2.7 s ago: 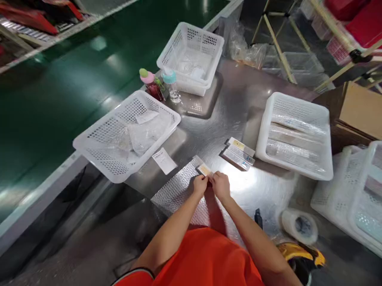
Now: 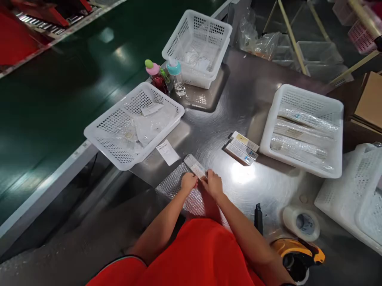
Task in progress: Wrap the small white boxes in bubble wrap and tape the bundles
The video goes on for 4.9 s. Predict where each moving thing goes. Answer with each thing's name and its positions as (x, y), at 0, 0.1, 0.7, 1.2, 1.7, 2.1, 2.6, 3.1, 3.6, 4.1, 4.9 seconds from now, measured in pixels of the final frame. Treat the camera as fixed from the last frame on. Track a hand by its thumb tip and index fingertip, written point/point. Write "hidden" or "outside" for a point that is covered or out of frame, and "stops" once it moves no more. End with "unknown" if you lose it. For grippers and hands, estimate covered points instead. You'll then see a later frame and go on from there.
small white box with yellow label: (199, 171) (201, 172) (210, 166) (209, 173) (212, 173) (212, 173) (212, 173) (212, 173) (222, 172) (229, 176) (218, 181)
long bubble wrap sheet: (182, 191) (183, 193) (184, 189) (185, 190) (195, 193) (191, 193) (188, 195) (191, 193) (183, 190) (177, 185) hidden
black utility knife: (258, 218) (258, 218) (258, 218) (258, 218) (259, 213) (196, 169) (199, 174) (263, 237) (261, 227) stops
left hand: (197, 177)/(197, 183) (195, 180)/(196, 184) (202, 194)/(202, 178) (200, 193)/(198, 179) (195, 180)/(195, 166) (189, 181)/(193, 165) (192, 181)/(193, 165) (191, 182)/(192, 171) (194, 189)/(195, 178) (224, 181)/(223, 181) (208, 181)/(209, 178)
right hand: (204, 179)/(207, 175) (205, 177)/(209, 173) (208, 176)/(211, 164) (219, 184)/(221, 171) (254, 213)/(257, 205) (201, 175)/(199, 163) (206, 184)/(203, 171) (249, 212)/(255, 203) (225, 182)/(221, 171) (230, 189)/(229, 176) (209, 196)/(214, 180)

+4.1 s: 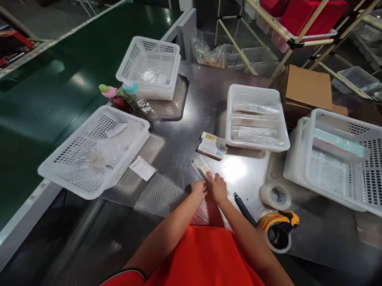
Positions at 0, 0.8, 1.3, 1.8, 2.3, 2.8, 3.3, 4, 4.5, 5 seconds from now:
small white box with yellow label: (207, 172) (197, 180) (197, 186) (195, 185) (194, 183) (195, 184) (198, 185) (184, 202) (179, 211) (183, 218)
orange tape dispenser: (278, 228) (278, 228) (279, 229) (252, 225) (200, 199) (208, 218) (207, 211) (208, 224) (215, 235) (210, 231)
left hand: (206, 179)/(206, 180) (190, 183)/(190, 181) (191, 191)/(195, 185) (195, 191)/(198, 187) (191, 188)/(194, 183) (195, 191)/(197, 175) (203, 184)/(201, 184) (197, 189)/(198, 193) (187, 192)/(189, 199) unknown
right hand: (211, 184)/(208, 173) (193, 197)/(195, 180) (262, 222)/(272, 230) (254, 230)/(254, 233) (207, 195)/(210, 201) (213, 216)/(215, 223) (213, 208)/(215, 215) (218, 226)/(226, 232) (228, 238)/(233, 242) (217, 223)/(227, 235)

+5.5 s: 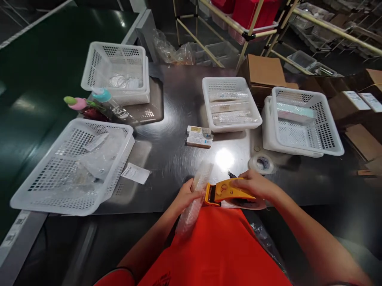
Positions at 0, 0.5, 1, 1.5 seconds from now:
small white box with yellow label: (195, 199) (200, 187) (195, 184) (204, 172)
orange tape dispenser: (231, 192) (245, 183) (278, 193) (278, 185)
left hand: (206, 191)/(203, 184) (207, 182)/(205, 173) (196, 173)/(194, 170) (207, 163)/(198, 160)
right hand: (232, 182)/(238, 190) (244, 182)/(251, 188) (269, 198)/(274, 203) (225, 175)/(225, 169)

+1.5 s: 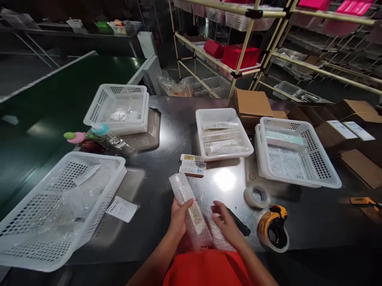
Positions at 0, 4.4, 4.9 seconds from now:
long bubble wrap sheet: hidden (148, 234) (163, 199)
right hand: (215, 213)/(216, 203) (160, 217)/(147, 210) (169, 210)/(165, 205)

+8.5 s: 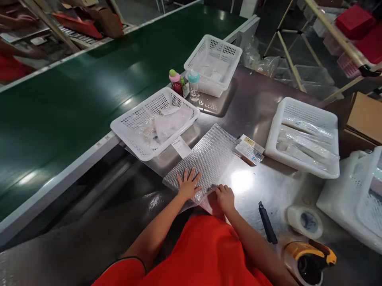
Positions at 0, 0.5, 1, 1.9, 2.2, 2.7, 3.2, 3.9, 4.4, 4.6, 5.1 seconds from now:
small white box with yellow and blue labels: (248, 154) (248, 154) (248, 154) (244, 155) (220, 163) (221, 162) (221, 163) (221, 163) (223, 164) (223, 165) (220, 162)
long bubble wrap sheet: (204, 164) (204, 164) (203, 176) (201, 182) (201, 182) (201, 182) (201, 182) (201, 182) (196, 180) (197, 178) (194, 182)
left hand: (201, 187)/(201, 173) (199, 180)/(201, 170) (199, 186)/(201, 179) (209, 199)/(212, 176) (210, 199)/(212, 176) (211, 199)/(213, 175) (210, 198)/(213, 175) (210, 198)/(212, 175) (218, 167)/(219, 171) stops
right hand: (215, 193)/(214, 193) (196, 212)/(197, 212) (213, 196)/(211, 189) (247, 165)/(248, 160) (225, 171)/(225, 166) (223, 171)/(224, 166) (224, 170)/(225, 165) (224, 171)/(225, 167) (235, 161)/(235, 158) (234, 160)/(233, 161) (226, 166)/(224, 167)

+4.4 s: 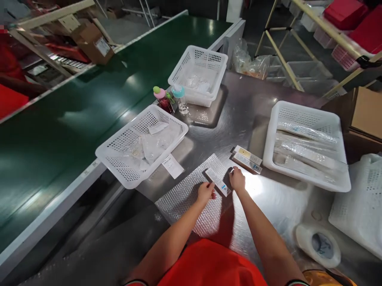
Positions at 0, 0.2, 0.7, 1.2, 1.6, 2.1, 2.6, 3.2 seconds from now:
left hand: (213, 183)/(215, 188) (216, 180)/(216, 184) (215, 180)/(216, 184) (217, 179)/(217, 183) (203, 198)/(204, 189) (202, 201)/(203, 189) stops
right hand: (231, 174)/(231, 170) (230, 172)/(229, 174) (222, 181)/(220, 183) (221, 181)/(222, 176) (218, 186)/(220, 178) (218, 188)/(218, 183) (217, 185)/(219, 177) (216, 189)/(215, 182)

